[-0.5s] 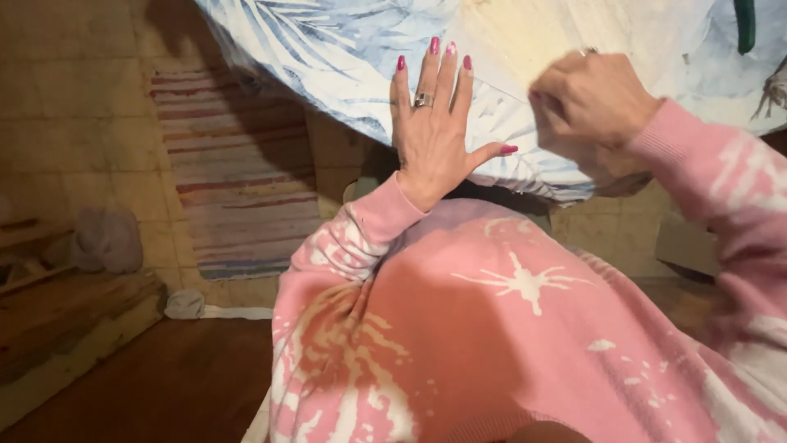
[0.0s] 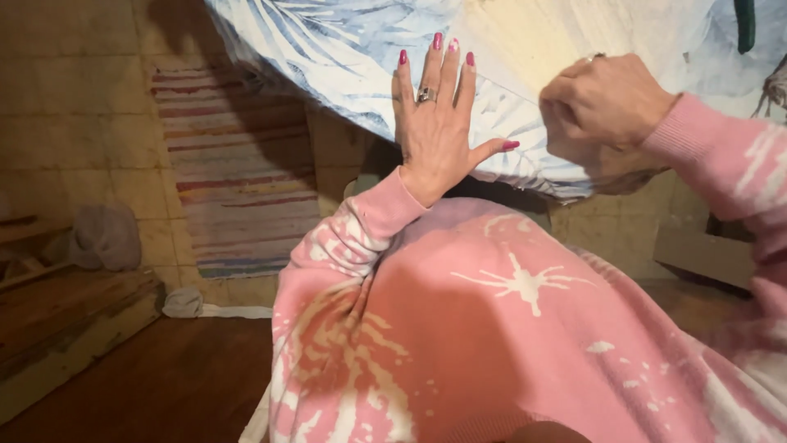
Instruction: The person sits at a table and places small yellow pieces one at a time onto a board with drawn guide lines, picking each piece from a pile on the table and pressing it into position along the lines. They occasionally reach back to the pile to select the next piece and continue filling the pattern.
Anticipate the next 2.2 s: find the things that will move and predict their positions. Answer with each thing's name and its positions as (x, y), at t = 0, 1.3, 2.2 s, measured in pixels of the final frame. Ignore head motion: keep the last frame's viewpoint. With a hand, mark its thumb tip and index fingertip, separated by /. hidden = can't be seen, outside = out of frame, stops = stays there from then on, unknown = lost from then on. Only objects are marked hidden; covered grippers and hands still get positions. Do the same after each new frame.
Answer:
left hand: (516, 142)/(466, 52) (526, 106)/(517, 113) (531, 118)/(530, 120)
right hand: (562, 117)/(556, 109) (529, 115)/(524, 135) (534, 116)/(536, 129)

